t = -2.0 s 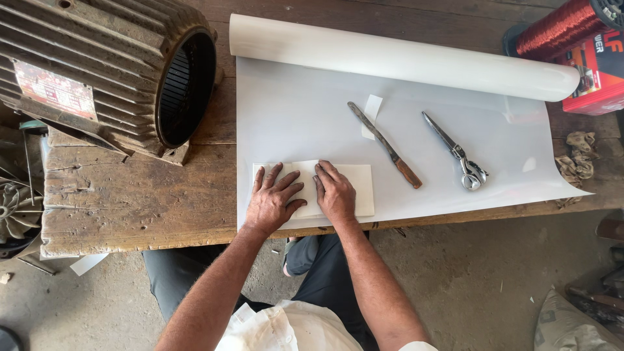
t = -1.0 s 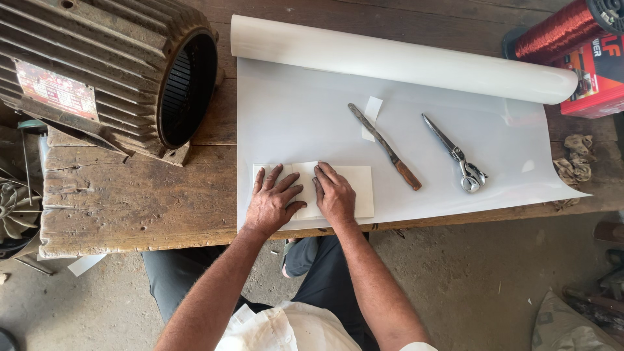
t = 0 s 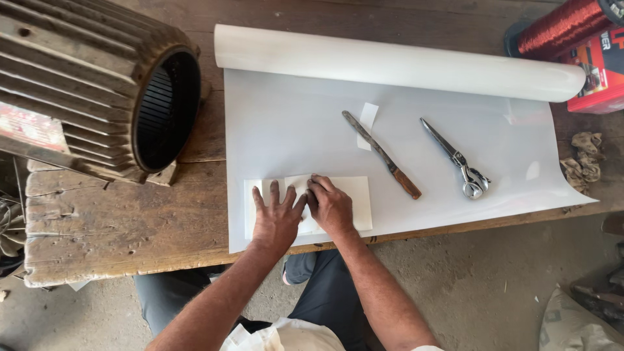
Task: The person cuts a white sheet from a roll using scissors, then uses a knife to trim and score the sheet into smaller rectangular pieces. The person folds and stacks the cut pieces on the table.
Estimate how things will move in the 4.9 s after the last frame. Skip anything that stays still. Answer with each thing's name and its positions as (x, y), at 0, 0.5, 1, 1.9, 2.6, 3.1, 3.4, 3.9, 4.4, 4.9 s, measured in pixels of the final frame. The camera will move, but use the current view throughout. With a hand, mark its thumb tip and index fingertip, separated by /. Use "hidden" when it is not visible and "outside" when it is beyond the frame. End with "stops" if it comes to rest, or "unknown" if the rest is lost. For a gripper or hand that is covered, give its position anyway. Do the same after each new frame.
knife with wooden handle: (382, 155) (382, 155) (383, 152) (374, 203) (368, 175) (376, 205) (380, 219) (388, 176) (384, 172) (384, 172)
small folded white paper piece: (291, 203) (297, 200) (293, 197) (294, 197) (299, 197) (298, 199) (298, 200) (301, 201) (299, 203) (289, 182)
left hand: (298, 220)/(302, 195) (298, 213)/(302, 191) (294, 209)/(299, 190) (305, 215)/(302, 191) (305, 215)/(300, 190) (305, 216)/(301, 190) (305, 217)/(300, 192) (317, 240)/(298, 212) (295, 241)/(293, 210) (279, 222)/(276, 161)
right hand: (308, 191)/(310, 183) (318, 245)/(321, 238) (349, 122)/(356, 109) (323, 211)/(325, 205) (319, 158)/(318, 155) (332, 212)/(324, 210) (335, 236)/(330, 238) (337, 174)/(339, 160) (300, 219)/(305, 176) (288, 197)/(299, 153)

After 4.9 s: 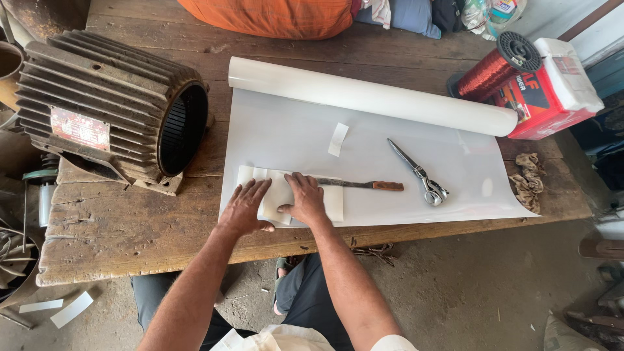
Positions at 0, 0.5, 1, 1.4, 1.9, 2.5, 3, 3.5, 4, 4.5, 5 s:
small folded white paper piece: (279, 200) (280, 213) (292, 193) (292, 193) (291, 192) (287, 195) (286, 196) stops
left hand: (270, 234)/(268, 179) (269, 230)/(262, 211) (289, 213)/(282, 199) (282, 208)/(282, 201) (282, 212)/(281, 204) (283, 213)/(283, 200) (282, 203)/(278, 186) (282, 211)/(278, 193) (282, 216)/(280, 193) stops
right hand: (278, 213)/(287, 174) (294, 208)/(305, 205) (302, 212)/(310, 200) (295, 208)/(311, 195) (291, 201)/(287, 196) (282, 189)/(288, 177) (286, 187)/(287, 178) (287, 191)/(286, 179) stops

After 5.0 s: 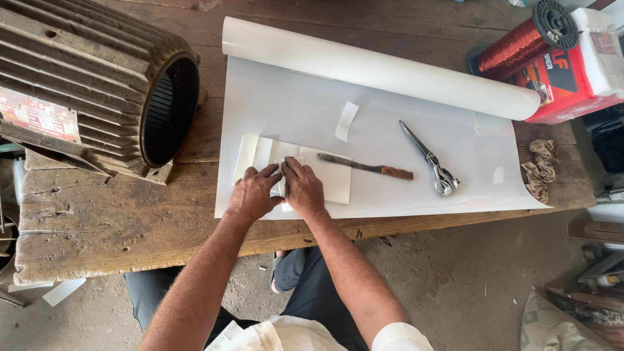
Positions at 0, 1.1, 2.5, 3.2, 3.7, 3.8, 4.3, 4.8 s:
right hand: (288, 178)/(286, 165) (288, 178)/(286, 165) (289, 179)/(287, 166) (289, 179)/(287, 166) (289, 179)/(286, 165) (289, 179)/(286, 165) (289, 187)/(287, 180) (294, 227)/(294, 221)

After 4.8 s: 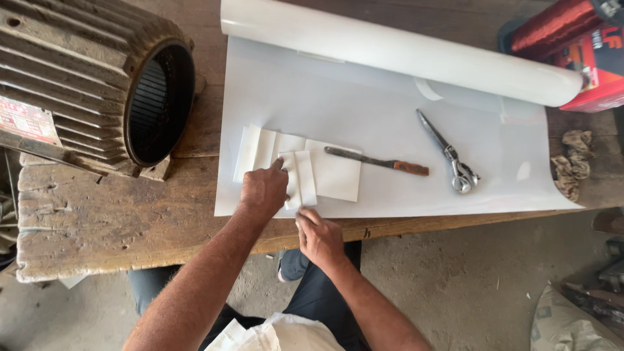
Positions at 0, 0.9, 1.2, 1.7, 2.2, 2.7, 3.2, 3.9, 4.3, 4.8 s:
knife with wooden handle: (376, 162) (378, 170) (352, 179) (354, 157) (352, 167) (352, 195) (360, 196) (357, 188) (369, 168) (364, 161)
left hand: (286, 201)/(277, 180) (294, 201)/(287, 169) (296, 201)/(287, 170) (298, 201)/(288, 170) (294, 203)/(285, 172) (282, 190)/(286, 166) (292, 192)/(286, 167) (295, 212)/(287, 177) (300, 229)/(281, 190) (286, 202)/(283, 185)
right hand: (300, 226)/(300, 220) (328, 166)/(324, 162) (309, 190)/(299, 186) (306, 166)/(304, 159) (302, 167)/(299, 161) (305, 208)/(299, 201) (308, 195)/(305, 193) (319, 196)/(312, 196) (321, 171)/(324, 160) (301, 190)/(294, 178)

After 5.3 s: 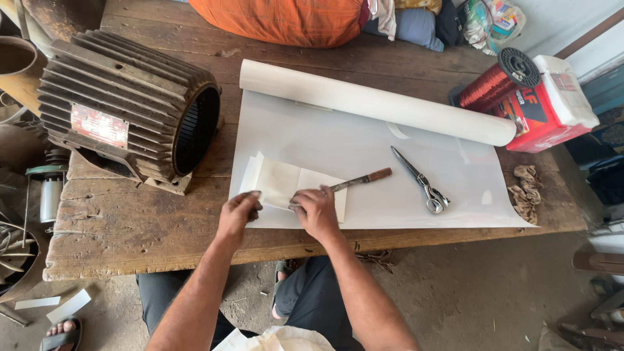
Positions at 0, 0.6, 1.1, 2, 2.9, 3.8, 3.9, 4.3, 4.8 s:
small folded white paper piece: (279, 193) (290, 185) (293, 198) (281, 198) (279, 203) stops
stack of cut white sheets: (293, 186) (286, 154) stops
left hand: (257, 197)/(257, 195) (280, 217)/(278, 193) (281, 214)/(271, 187) (282, 214)/(278, 198) (281, 215)/(269, 195) (276, 208)/(262, 179) (266, 198)/(246, 171) (84, 141)/(21, 142) (280, 216)/(271, 197)
right hand: (292, 207)/(293, 200) (293, 190)/(298, 182) (294, 198)/(298, 191) (291, 195)/(288, 186) (279, 197)/(275, 185) stops

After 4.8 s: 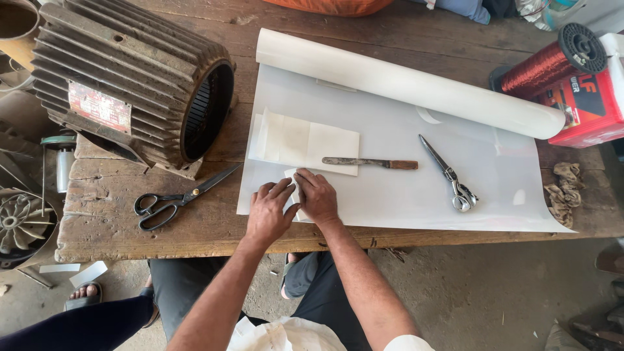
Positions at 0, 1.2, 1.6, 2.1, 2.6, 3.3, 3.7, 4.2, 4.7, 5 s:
knife with wooden handle: (370, 163) (370, 163) (370, 163) (370, 163) (370, 163) (370, 163) (370, 163) (372, 166) (360, 188) (356, 181)
right hand: (301, 186)/(297, 175) (303, 190)/(300, 177) (303, 190)/(301, 177) (303, 189)/(300, 177) (303, 188)/(300, 176) (306, 203)/(306, 196) (327, 213)/(325, 210) (339, 169)/(338, 160) (320, 196)/(318, 190) (311, 193)/(313, 187)

